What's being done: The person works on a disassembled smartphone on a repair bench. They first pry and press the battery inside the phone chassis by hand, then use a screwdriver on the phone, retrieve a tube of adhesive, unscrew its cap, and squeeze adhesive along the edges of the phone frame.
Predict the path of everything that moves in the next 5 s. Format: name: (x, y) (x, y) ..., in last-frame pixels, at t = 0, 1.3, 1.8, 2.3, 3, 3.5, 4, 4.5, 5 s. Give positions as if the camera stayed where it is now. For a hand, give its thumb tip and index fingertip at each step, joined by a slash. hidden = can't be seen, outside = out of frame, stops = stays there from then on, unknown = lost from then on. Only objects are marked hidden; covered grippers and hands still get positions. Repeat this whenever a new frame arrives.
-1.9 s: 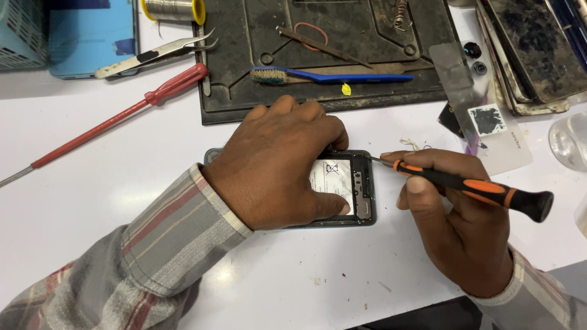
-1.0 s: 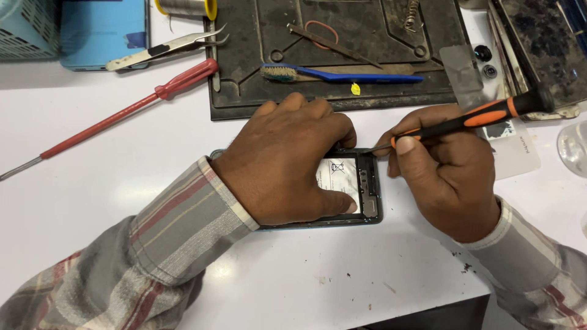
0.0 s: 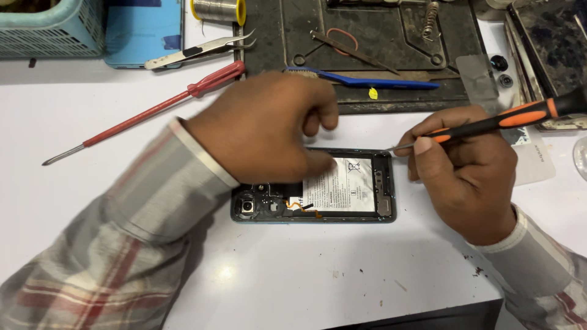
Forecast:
opened smartphone: (312, 186) (353, 170) (354, 169) (352, 169) (351, 169) (350, 168) (350, 169) (350, 168) (356, 170)
orange and black screwdriver: (486, 126) (447, 194) (448, 188) (452, 174) (459, 173) (446, 169) (450, 165) (467, 158) (487, 154)
left hand: (320, 169)/(317, 131) (349, 167)/(325, 132) (341, 169)/(326, 132) (327, 161)/(328, 135) (327, 161)/(328, 135) (326, 160)/(327, 134) (325, 161)/(326, 138) (332, 161)/(324, 134) (342, 165)/(324, 134)
right hand: (423, 139)/(423, 131) (388, 209)/(386, 187) (386, 206)/(385, 186) (391, 184)/(391, 165) (390, 180)/(391, 162) (382, 178)/(383, 161) (388, 171)/(392, 157) (400, 162)/(405, 150) (414, 143)/(427, 134)

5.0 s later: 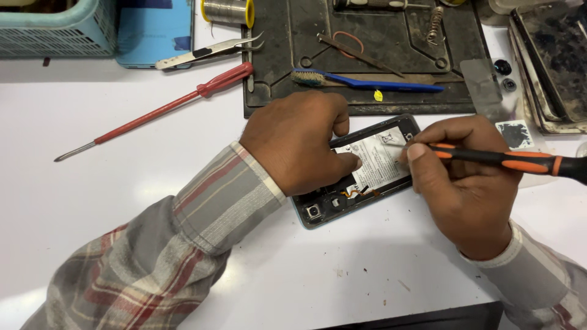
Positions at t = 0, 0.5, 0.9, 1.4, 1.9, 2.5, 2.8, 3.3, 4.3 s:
opened smartphone: (362, 172) (356, 176) (348, 185) (345, 180) (343, 181) (338, 169) stops
orange and black screwdriver: (491, 159) (481, 158) (468, 169) (452, 171) (450, 167) (477, 137) (398, 107) (378, 109) (369, 113)
left hand: (350, 167)/(332, 137) (359, 168)/(330, 143) (368, 174)/(330, 146) (368, 157)/(338, 145) (368, 159)/(342, 143) (354, 103)/(347, 85) (372, 101)/(365, 41) (419, 75)/outside (327, 50)/(306, 7)
right hand: (420, 146)/(433, 138) (434, 126)/(434, 113) (428, 134)/(426, 121) (424, 137)/(420, 125) (433, 137)/(429, 122) (455, 120)/(454, 107) (437, 111)/(447, 84) (433, 97)/(432, 70) (456, 110)/(447, 83)

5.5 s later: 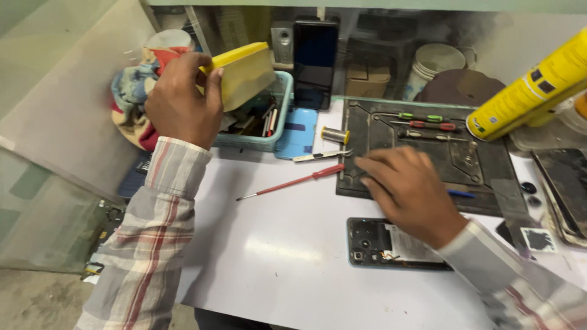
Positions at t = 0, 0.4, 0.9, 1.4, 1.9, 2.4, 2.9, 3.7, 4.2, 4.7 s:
plastic box with yellow lid: (234, 78) (217, 65) (202, 59) (205, 61) (229, 84) (248, 101) stops
white adhesive tube: hidden hidden hidden hidden (352, 156) (454, 166) (454, 170) stops
small white tube cap: hidden hidden hidden hidden (311, 172) (389, 168) (395, 171) (393, 179) stops
left hand: (220, 70)/(208, 66) (202, 47)/(192, 41) (197, 87)/(179, 45) (201, 86)/(184, 31) (229, 123)/(227, 85) (391, 170)/(392, 163) (394, 174)/(393, 168) (392, 173)/(379, 184) (395, 176)/(388, 181) (395, 176)/(389, 184)
right hand: (367, 185)/(361, 165) (248, 126)/(238, 110) (221, 110)/(216, 108) (234, 113)/(222, 111) (387, 145)/(385, 139) (495, 165)/(492, 164) (469, 172)/(455, 175) (456, 176)/(440, 178) (461, 173)/(442, 178) (460, 172)/(442, 175)

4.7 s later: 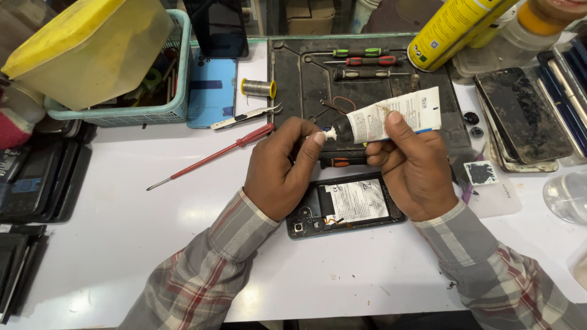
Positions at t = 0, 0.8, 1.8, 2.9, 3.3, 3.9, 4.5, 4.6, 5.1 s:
white adhesive tube: (387, 118) (411, 114) (384, 126) (388, 124) stops
small white tube cap: (325, 136) (302, 141) (316, 138) hidden hidden (297, 146) hidden hidden hidden
left hand: (321, 134)/(318, 144) (299, 143)/(293, 138) (311, 130)/(310, 142) (314, 138)/(321, 141) (318, 143)/(317, 140) (315, 145)/(317, 142) (310, 146)/(311, 147) (310, 145)/(311, 146) (300, 128)/(280, 157)
right hand: (398, 115)/(379, 121) (414, 105)/(401, 110) (384, 123)/(374, 122) (393, 116)/(381, 124) stops

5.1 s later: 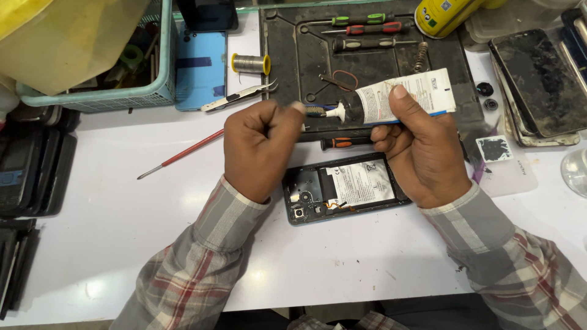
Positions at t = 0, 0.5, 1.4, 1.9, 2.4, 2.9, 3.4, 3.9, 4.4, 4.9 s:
white adhesive tube: (397, 98) (396, 99) (369, 120) (366, 128) (396, 184) (377, 193) (378, 193) (380, 194) (383, 195) (382, 204)
left hand: (301, 107)/(280, 139) (322, 123)/(321, 127) (342, 144)/(336, 149) (341, 146)/(334, 149) (332, 170)/(313, 160) (335, 189)/(317, 169) (334, 192)/(323, 168) stops
right hand: (402, 91)/(387, 98) (397, 98)/(381, 100) (368, 128)/(355, 138) (360, 138)/(348, 145) (389, 187)/(381, 193) (366, 203)/(366, 199) (365, 204)/(366, 202) (367, 205)/(369, 200) (367, 206)/(373, 198) (363, 220)/(368, 206)

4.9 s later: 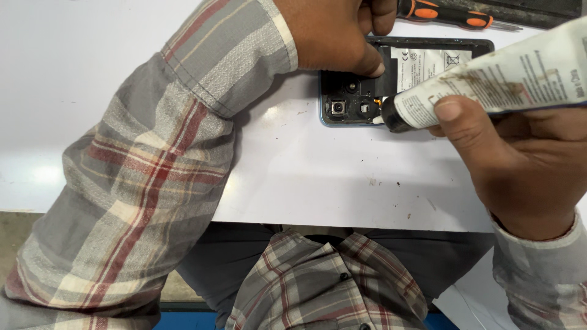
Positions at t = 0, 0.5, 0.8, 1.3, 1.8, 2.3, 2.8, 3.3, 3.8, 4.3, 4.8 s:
white adhesive tube: (491, 82) (497, 89) (499, 89) (510, 90) (515, 94) (500, 91) (523, 95) (531, 98) stops
left hand: (380, 75)/(375, 37) (378, 75)/(368, 37) (377, 73)/(367, 37) (372, 76)/(359, 41) (373, 75)/(362, 41) (373, 76)/(363, 40) stops
right hand: (448, 105)/(457, 87) (447, 103)/(458, 103) (449, 97)/(459, 97) (464, 99)/(470, 94) (460, 106)/(477, 102) (449, 116)/(469, 104) (479, 106)/(484, 97) (486, 109)/(491, 97) (485, 110)/(495, 95) (496, 110)/(500, 99) (490, 111)/(499, 100)

